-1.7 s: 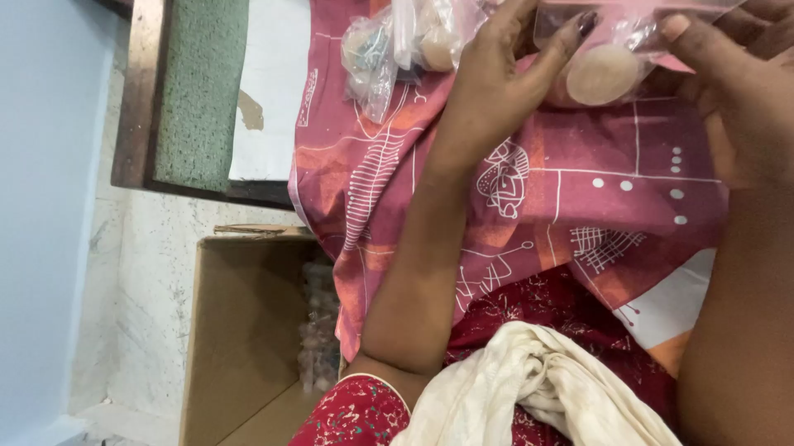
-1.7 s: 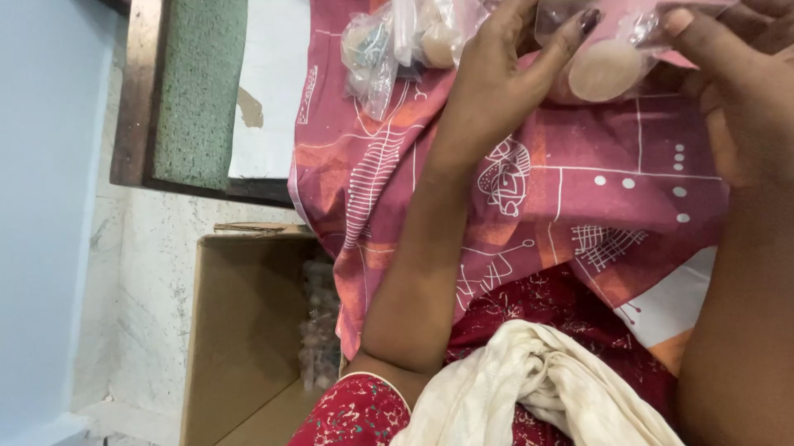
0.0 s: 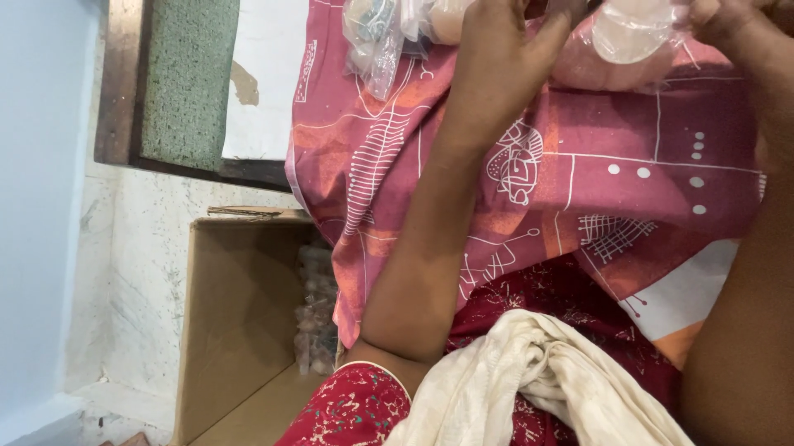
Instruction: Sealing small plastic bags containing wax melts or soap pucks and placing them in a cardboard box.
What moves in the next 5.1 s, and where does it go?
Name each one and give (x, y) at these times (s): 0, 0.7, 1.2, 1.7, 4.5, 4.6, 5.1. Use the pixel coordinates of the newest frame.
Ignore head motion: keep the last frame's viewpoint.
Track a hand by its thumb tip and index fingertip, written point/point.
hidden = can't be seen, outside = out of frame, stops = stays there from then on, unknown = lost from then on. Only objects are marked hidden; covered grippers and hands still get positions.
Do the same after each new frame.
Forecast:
clear zip bag with pale round pucks: (624, 40) (622, 39) (648, 36) (674, 10) (342, 241) (347, 231) hidden
left hand: (581, 0)/outside (585, 19)/(591, 1) (627, 77)/outside (591, 7)/(603, 6) (336, 245)/(348, 247) (334, 233)/(346, 231) (304, 247)/(288, 240)
right hand: (694, 11)/(676, 9) (693, 23)/(686, 25) (658, 37)/(644, 45) (689, 34)/(682, 48) unknown

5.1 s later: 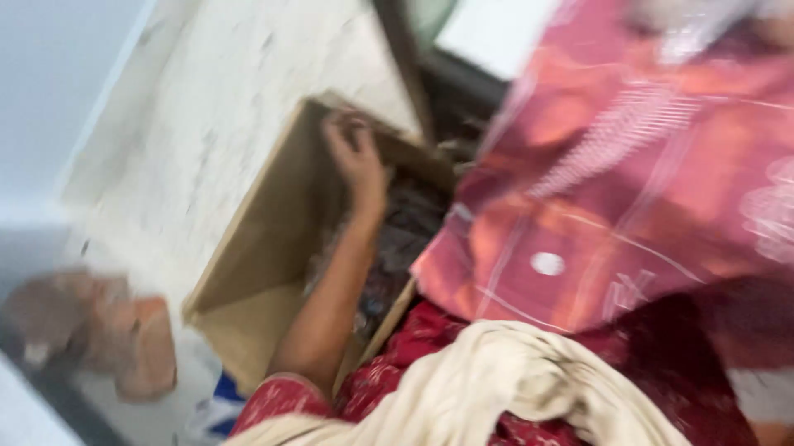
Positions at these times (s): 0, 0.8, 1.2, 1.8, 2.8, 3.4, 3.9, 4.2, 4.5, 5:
left hand: (363, 130)/(351, 113) outside outside outside unknown

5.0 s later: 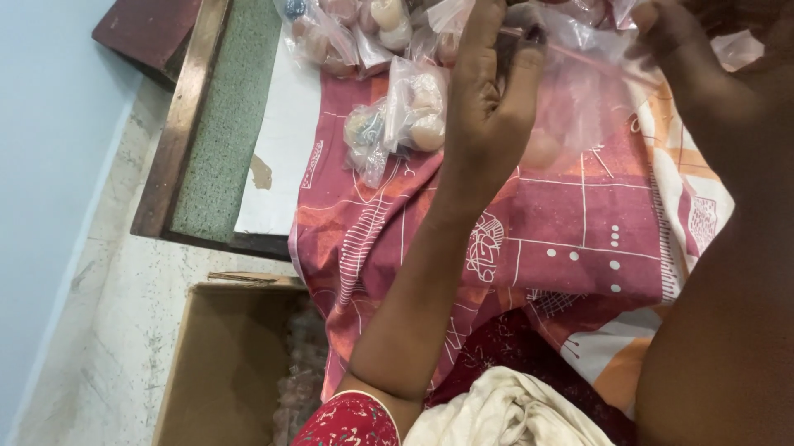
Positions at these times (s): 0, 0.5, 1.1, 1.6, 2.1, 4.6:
clear zip bag with a cream puck and a peach puck: (567, 97) (571, 83) (568, 99) (579, 99) (589, 93) (570, 118)
left hand: (535, 47)/outside (534, 43)/(551, 13) (534, 56)/(558, 8) (543, 47)/outside (561, 43)/outside unknown
right hand: (658, 27)/(644, 42) (661, 19)/outside (636, 4)/outside (626, 8)/outside outside (623, 27)/outside

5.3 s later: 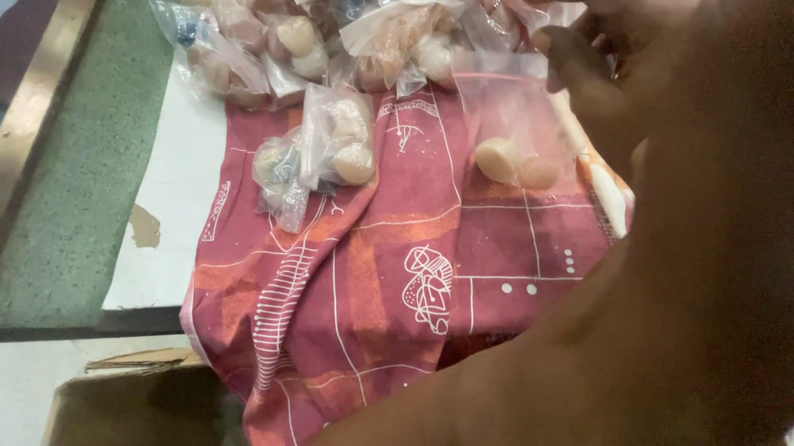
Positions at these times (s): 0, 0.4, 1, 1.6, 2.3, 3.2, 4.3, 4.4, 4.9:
clear zip bag with a cream puck and a peach puck: (511, 126) (513, 119) (531, 172) (530, 181) (510, 169) (534, 169) (540, 155) (534, 159) (514, 128)
right hand: (550, 43)/(539, 12) (561, 28)/(552, 42) (534, 78)/(523, 40) (516, 118)/(497, 86) (535, 149)/(528, 127) (540, 127)/(546, 109) (577, 129)/(565, 93) (567, 134)/(559, 107) (570, 86)/(572, 48)

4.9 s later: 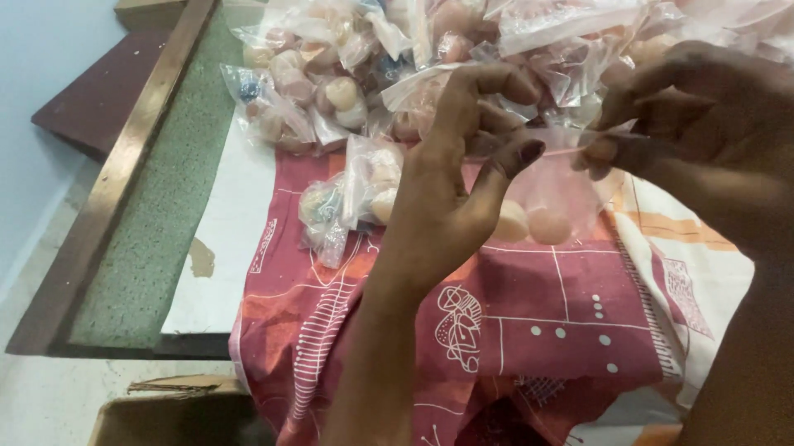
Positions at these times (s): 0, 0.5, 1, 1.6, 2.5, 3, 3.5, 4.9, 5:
clear zip bag with a cream puck and a peach puck: (543, 188) (536, 189) (533, 190) (540, 193) (532, 210) (542, 177) (552, 160) (472, 148) (455, 150)
left hand: (538, 148)/(519, 102) (510, 144)/(509, 102) (517, 151)/(532, 127) (532, 165)/(524, 143) (541, 182)/(529, 167) (505, 151)/(499, 128) (572, 124)/(566, 101) (450, 74)/(448, 70) (424, 72)/(431, 65)
right hand: (594, 155)/(596, 124) (592, 167)/(577, 151) (575, 167)/(581, 132) (598, 176)/(585, 134) (580, 205)/(592, 179) (546, 139)/(550, 131) (552, 151)/(563, 134) (488, 90)/(509, 77) (469, 111)/(480, 86)

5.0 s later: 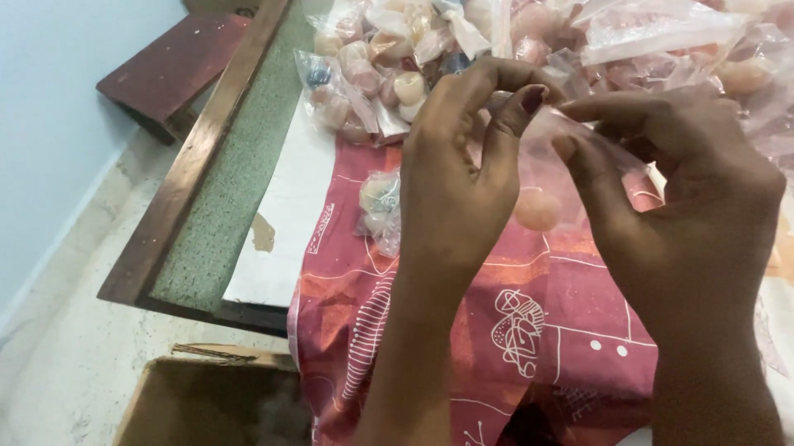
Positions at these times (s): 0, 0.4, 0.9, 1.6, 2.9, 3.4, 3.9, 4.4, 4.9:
clear zip bag with a cream puck and a peach puck: (548, 167) (525, 198) (532, 221) (558, 213) (536, 250) (526, 291) (537, 287) (542, 296) (554, 301)
left hand: (535, 92)/(540, 87) (510, 170)/(519, 151) (516, 191)/(522, 176) (547, 181)/(543, 162) (524, 246)/(500, 228) (537, 260)/(514, 227) (547, 243)/(531, 228) (553, 265)/(536, 251) (551, 269)/(539, 221)
right hand: (573, 134)/(589, 113) (548, 178)/(549, 146) (544, 185)/(546, 157) (573, 187)/(570, 159) (558, 245)/(563, 230) (568, 281)/(561, 244) (573, 267)/(571, 220) (571, 275)/(572, 241) (583, 259)/(594, 237)

